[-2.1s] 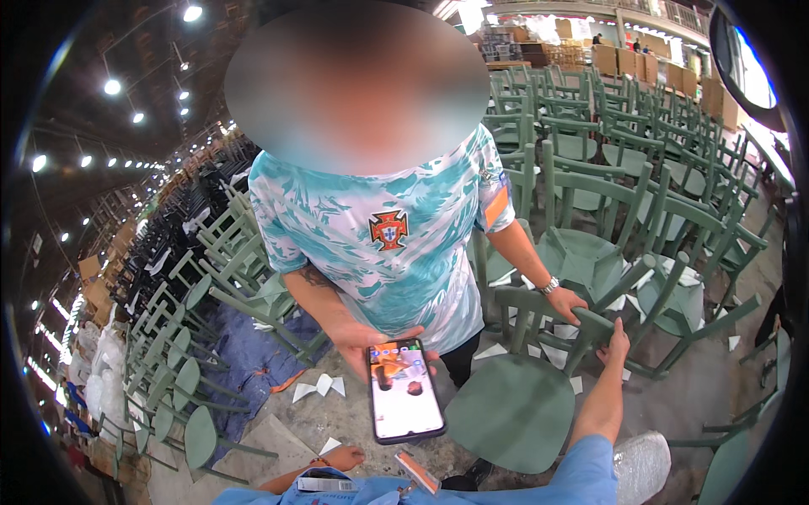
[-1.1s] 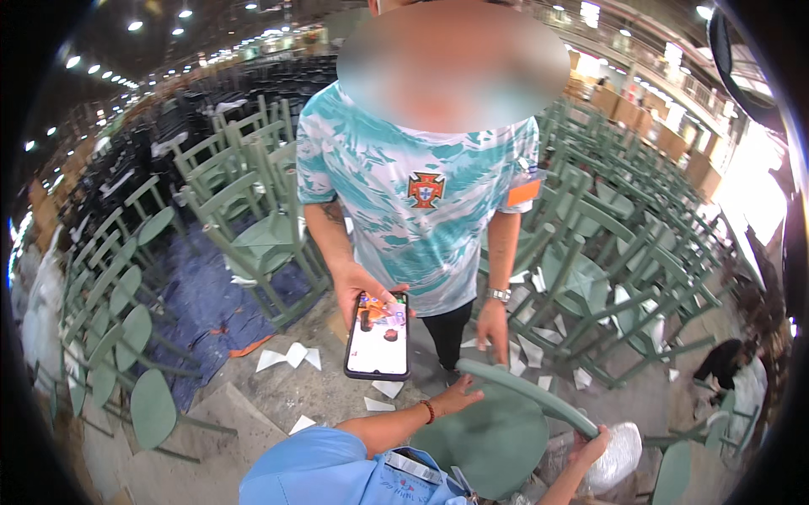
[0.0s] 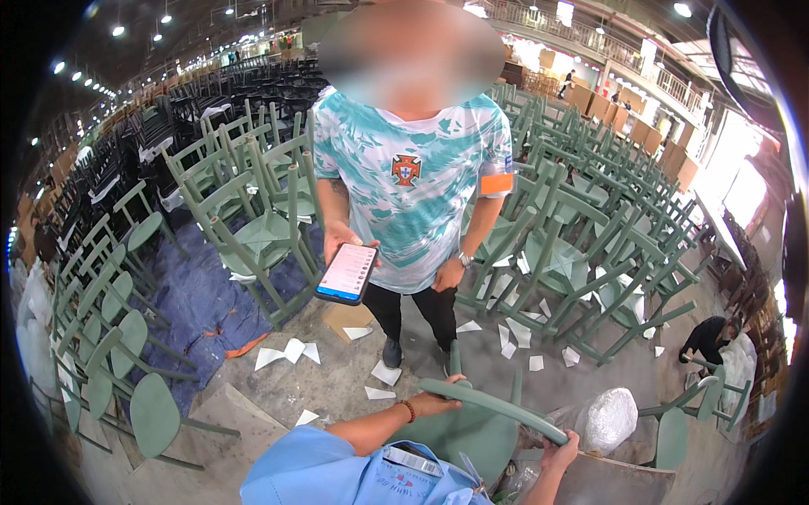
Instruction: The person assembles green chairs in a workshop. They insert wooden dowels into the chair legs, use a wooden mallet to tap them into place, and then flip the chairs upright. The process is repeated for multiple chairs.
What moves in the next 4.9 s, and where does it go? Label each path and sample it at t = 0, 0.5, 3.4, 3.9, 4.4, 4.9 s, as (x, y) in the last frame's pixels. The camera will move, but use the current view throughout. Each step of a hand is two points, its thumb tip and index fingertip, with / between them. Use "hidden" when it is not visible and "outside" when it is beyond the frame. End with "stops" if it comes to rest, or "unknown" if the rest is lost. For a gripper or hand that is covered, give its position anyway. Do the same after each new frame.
left hand: (463, 408)/(468, 376) (475, 416)/(474, 384) outside unknown
right hand: (573, 433)/(567, 430) (523, 452)/(538, 441) unknown

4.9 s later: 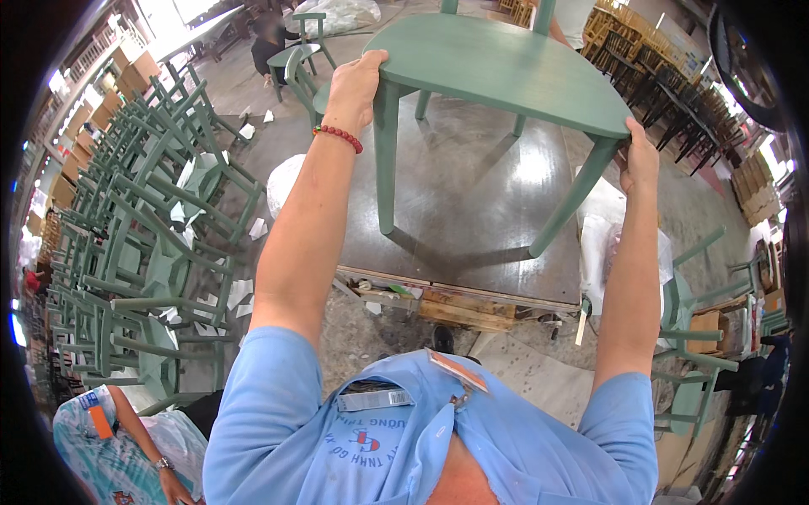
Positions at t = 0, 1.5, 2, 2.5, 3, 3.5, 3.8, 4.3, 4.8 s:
green wooden chair: (496, 82) (385, 79) (507, 119) (394, 56) (401, 46) (404, 41) (436, 37) (505, 92) (490, 73)
left hand: (386, 50)/(391, 62) (331, 43)/(336, 50) (368, 57)/(370, 59) (376, 24)/(377, 28) (393, 16)/(392, 17) (396, 15)/(396, 18) (402, 17)/(399, 19) (337, 48)/(342, 51) (380, 286)/(377, 289)
right hand: (630, 117)/(619, 120) (541, 343)/(540, 341) (548, 241)/(561, 238) (534, 174)/(538, 174) (534, 154)/(538, 155) (531, 149)/(535, 151) (529, 146)/(532, 147) (529, 231)/(538, 220) (530, 345)/(552, 334)

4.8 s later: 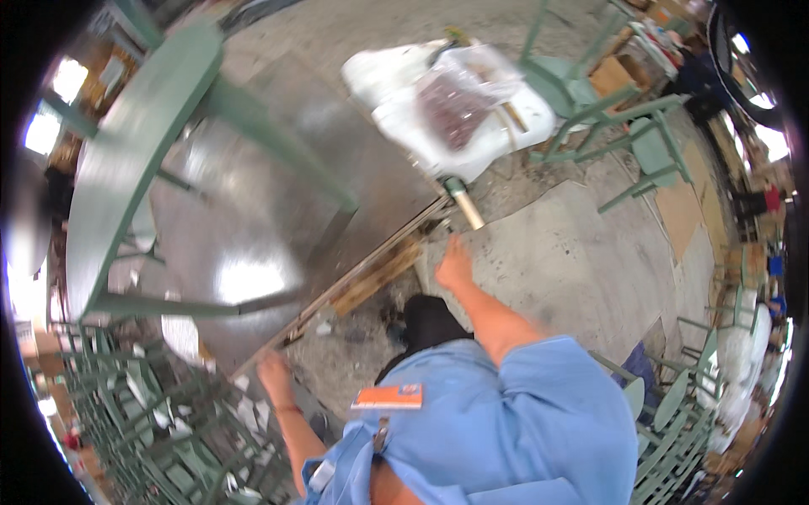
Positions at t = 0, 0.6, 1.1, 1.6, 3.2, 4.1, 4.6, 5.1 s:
green wooden chair: (562, 86) (562, 86) (562, 86) (576, 89) (719, 317) (705, 272) stops
green wooden chair: (655, 149) (655, 149) (655, 149) (655, 149) (655, 149) (655, 149) (664, 167) (689, 205)
left hand: (278, 353)/(280, 355) (516, 261)/(505, 262) (657, 140)/(650, 130) (658, 100)/(653, 91) (723, 226)/(720, 228) (683, 223)/(679, 226) (680, 174)/(676, 174) (696, 205)/(689, 209)
right hand: (442, 263)/(453, 234) (541, 273)/(537, 271) (626, 285)/(622, 288) (627, 296)/(622, 297) (758, 337)/(754, 337) (716, 281)/(716, 273) (706, 227)/(702, 222) (705, 239)/(697, 239)

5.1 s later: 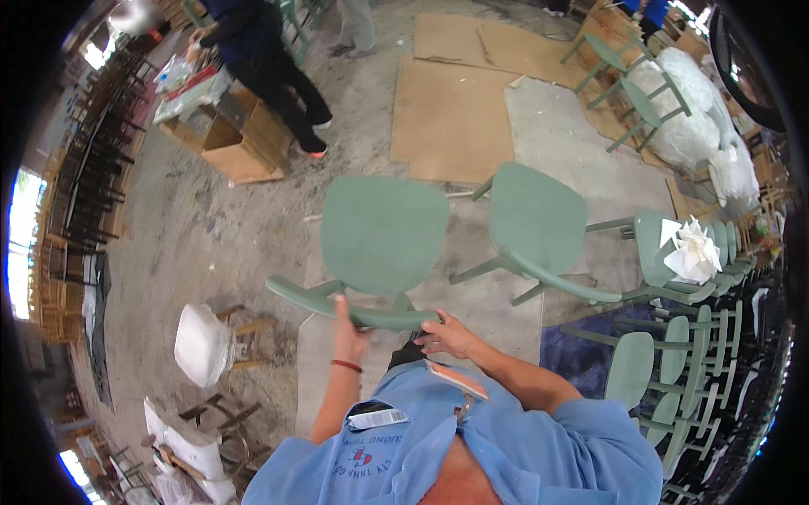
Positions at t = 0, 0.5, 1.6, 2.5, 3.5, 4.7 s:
green wooden chair: (382, 242) (408, 216) (376, 321) stops
left hand: (351, 300)/(359, 302) (411, 262)/(419, 262) outside outside unknown
right hand: (421, 323)/(420, 315) (480, 253)/(478, 262) (412, 424)/(417, 422) outside outside unknown

